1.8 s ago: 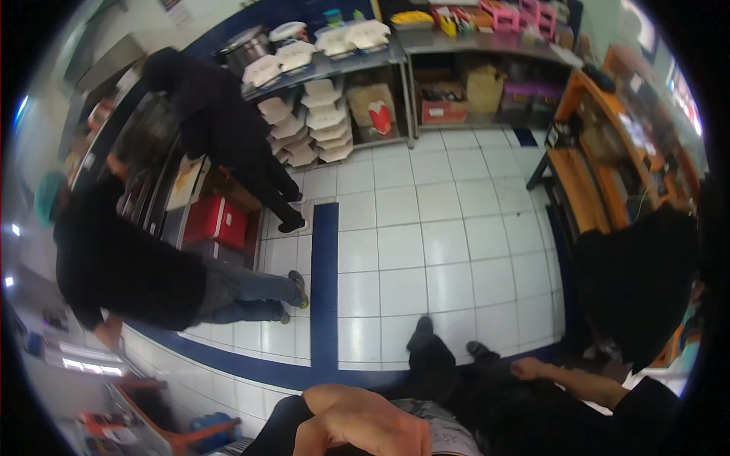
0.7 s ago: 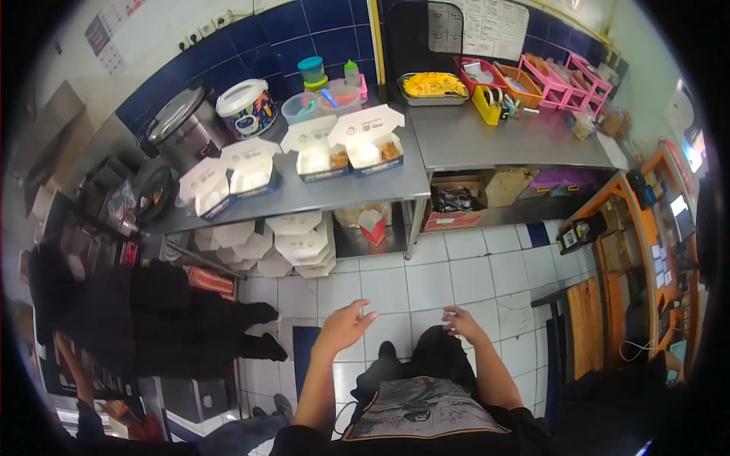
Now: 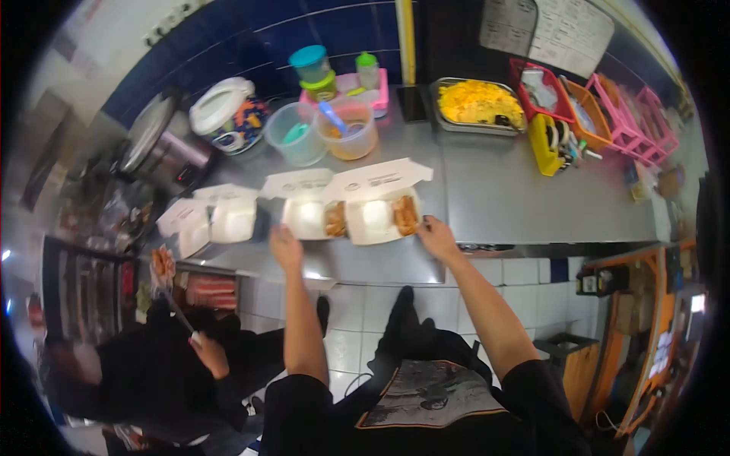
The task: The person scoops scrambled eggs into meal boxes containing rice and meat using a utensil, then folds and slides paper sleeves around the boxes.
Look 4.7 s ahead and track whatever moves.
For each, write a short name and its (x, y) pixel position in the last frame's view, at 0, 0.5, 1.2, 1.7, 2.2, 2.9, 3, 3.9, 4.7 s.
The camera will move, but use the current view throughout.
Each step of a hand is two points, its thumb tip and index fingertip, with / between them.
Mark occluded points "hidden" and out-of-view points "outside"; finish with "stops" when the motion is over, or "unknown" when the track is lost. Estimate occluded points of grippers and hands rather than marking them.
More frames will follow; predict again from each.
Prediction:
orange-lidded meal box with rice and meat: (314, 213) (360, 206) (537, 192) hidden hidden (584, 198) stops
orange-lidded meal box with rice and meat: (382, 213) (490, 204) (612, 207) stops
left hand: (286, 229)/(280, 226) (331, 218)/(331, 221) (525, 202)/(515, 205) (642, 240)/(637, 241) (686, 273)/(677, 286) (651, 219)/(649, 237) (647, 221)/(644, 236) (654, 230)/(646, 237) (618, 238)/(606, 235)
right hand: (418, 225)/(424, 221) (503, 227)/(501, 222) (607, 222)/(604, 220) (551, 356)/(543, 366) (654, 288)/(644, 280) (673, 251)/(661, 234) (679, 242)/(669, 228) (629, 124)/(632, 129) (662, 186)/(660, 179)

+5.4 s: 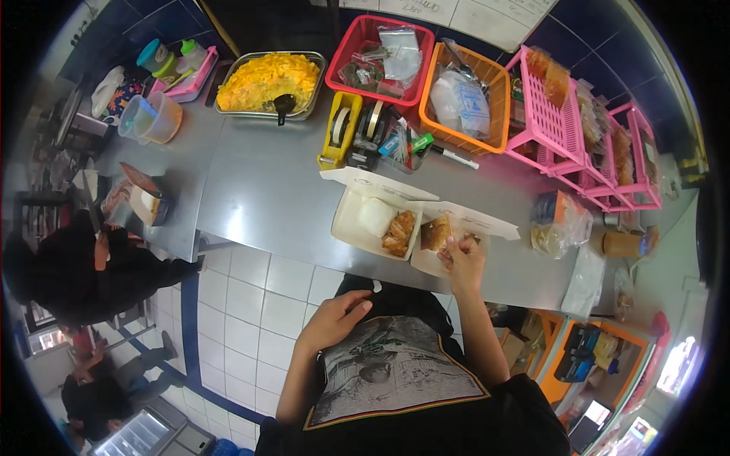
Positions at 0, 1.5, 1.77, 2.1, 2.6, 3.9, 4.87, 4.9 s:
brown sauce packets: (436, 234) (421, 224) (421, 224) hidden hidden hidden hidden hidden
clear packet of green flakes: hidden hidden hidden hidden hidden (381, 200) (368, 220) (368, 220)
clear packet of green flakes: hidden hidden hidden hidden hidden (360, 169) (438, 235) (437, 233)
left hand: (370, 304)/(369, 291) (300, 234)/(295, 239) (281, 235)/(291, 255) (281, 229)/(281, 238) (262, 209)/(262, 221) (256, 203)/(255, 215) stops
right hand: (450, 237)/(453, 245) (502, 313)/(492, 317) (479, 125)/(473, 122) (383, 83)/(381, 79) (386, 59)/(394, 58) (361, 170)/(366, 163) (436, 233)/(443, 230) (438, 234)/(444, 232)

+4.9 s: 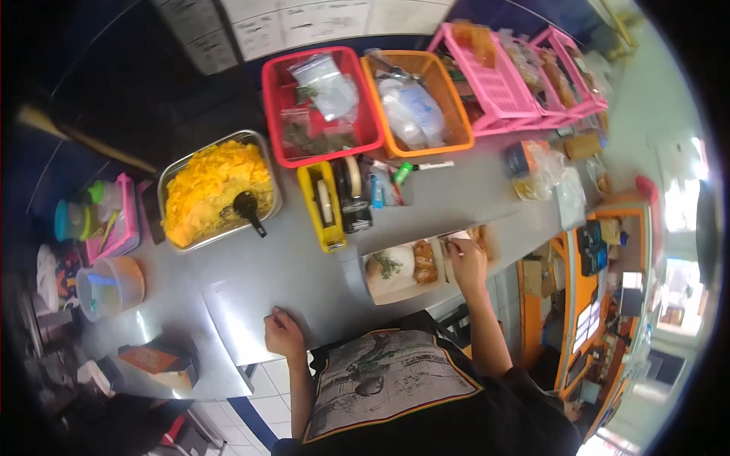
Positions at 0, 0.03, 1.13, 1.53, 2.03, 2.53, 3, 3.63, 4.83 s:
black plastic scoop: (248, 209) (248, 209) (213, 204) (209, 207) (236, 209) (229, 203) (264, 199) (274, 196) (426, 275)
left hand: (273, 311)/(278, 320) (275, 310)/(280, 319) (273, 293)/(278, 305) (273, 292)/(279, 304) (273, 291)/(278, 303) (274, 291)/(279, 303) (273, 291)/(278, 302) (276, 292)/(281, 302) (376, 264)/(368, 265)
right hand: (452, 245)/(455, 238) (455, 246)/(457, 240) (237, 214)/(234, 207) (230, 212)/(227, 207) (256, 206)/(255, 199) (245, 204)/(246, 198) (282, 195)/(283, 187) (276, 188)/(285, 184) (430, 292)/(438, 294)

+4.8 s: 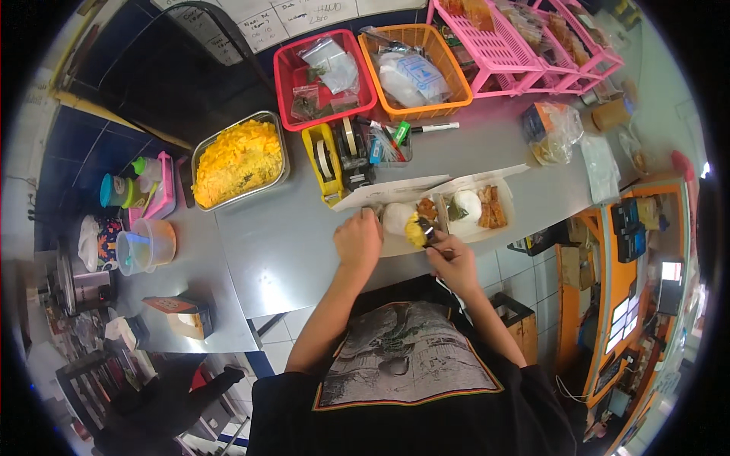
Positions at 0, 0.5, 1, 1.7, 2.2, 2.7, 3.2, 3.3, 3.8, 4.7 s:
black plastic scoop: (424, 231) (407, 234) (219, 176) (216, 192) (250, 177) (263, 161) (260, 175) (257, 182) (279, 156) (259, 170)
left hand: (376, 221)/(368, 222) (346, 214)/(340, 221) (264, 259)/(269, 268) stops
right hand: (431, 251)/(439, 253) (427, 244)/(433, 244) (240, 182)/(235, 176) (233, 188)/(229, 187) (261, 175)/(262, 168) (274, 164)/(277, 160) (271, 174)/(275, 170) (264, 180)/(267, 172) (284, 149)/(290, 146) (267, 172)/(271, 167)

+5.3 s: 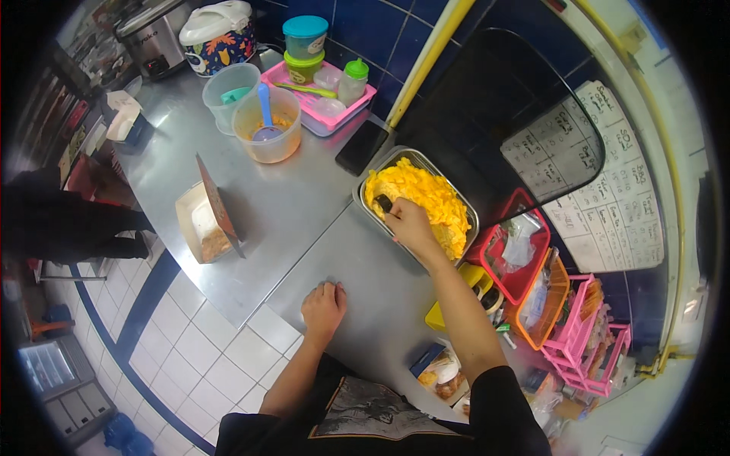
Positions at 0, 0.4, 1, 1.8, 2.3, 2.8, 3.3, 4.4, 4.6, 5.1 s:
black plastic scoop: (384, 204) (391, 213) (382, 208) (451, 240) (483, 430) (454, 397) (466, 412) (395, 220) (415, 231) (479, 413)
left hand: (339, 285)/(333, 293) (338, 285)/(332, 295) (372, 237)/(369, 224) (338, 268)/(329, 251) (344, 270)/(336, 258) (428, 368)/(425, 364) (347, 342)/(344, 339) (313, 278)/(308, 276) (314, 279)/(309, 277) (305, 273)/(298, 270)
right hand: (390, 216)/(396, 219) (396, 224)/(402, 228) (387, 215)/(392, 219) (459, 248)/(461, 255) (480, 436)/(478, 441) (444, 413)/(447, 415) (457, 424)/(458, 428) (404, 232)/(410, 233) (422, 241)/(429, 246) (472, 420)/(467, 422)

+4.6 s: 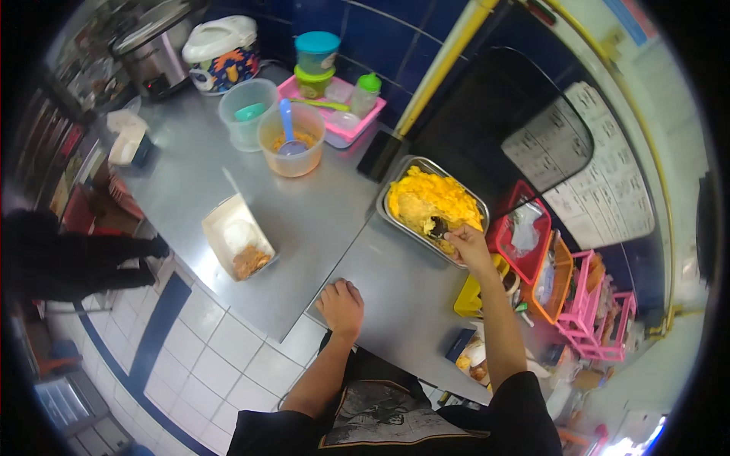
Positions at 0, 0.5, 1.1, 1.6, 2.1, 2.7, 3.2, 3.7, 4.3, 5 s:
orange-lidded meal box with rice and meat: (470, 356) (470, 356) (470, 356) (470, 356) (470, 356) (477, 344) (487, 352) (464, 349) (465, 349) (459, 350)
orange-lidded meal box with rice and meat: (506, 376) (506, 376) (506, 376) (506, 376) (509, 377) (549, 373) stops
black plastic scoop: (438, 228) (515, 386) (502, 384) (424, 220) (419, 225) stops
left hand: (349, 284)/(343, 283) (341, 279)/(332, 277) (330, 279)/(324, 276) (344, 287)/(338, 281) (359, 288)/(357, 286) (462, 344)/(456, 335) (469, 338)/(464, 326) (442, 346)/(438, 329) (444, 340)/(442, 328) (448, 342)/(437, 338)
right hand: (446, 236)/(452, 240) (510, 393)/(506, 396) (499, 397)/(494, 401) (442, 240)/(434, 243) (536, 375)/(522, 375) (484, 368)/(488, 356) (504, 343)/(516, 320) (486, 366)/(493, 348) (485, 372)/(492, 352) (482, 357)/(482, 349)

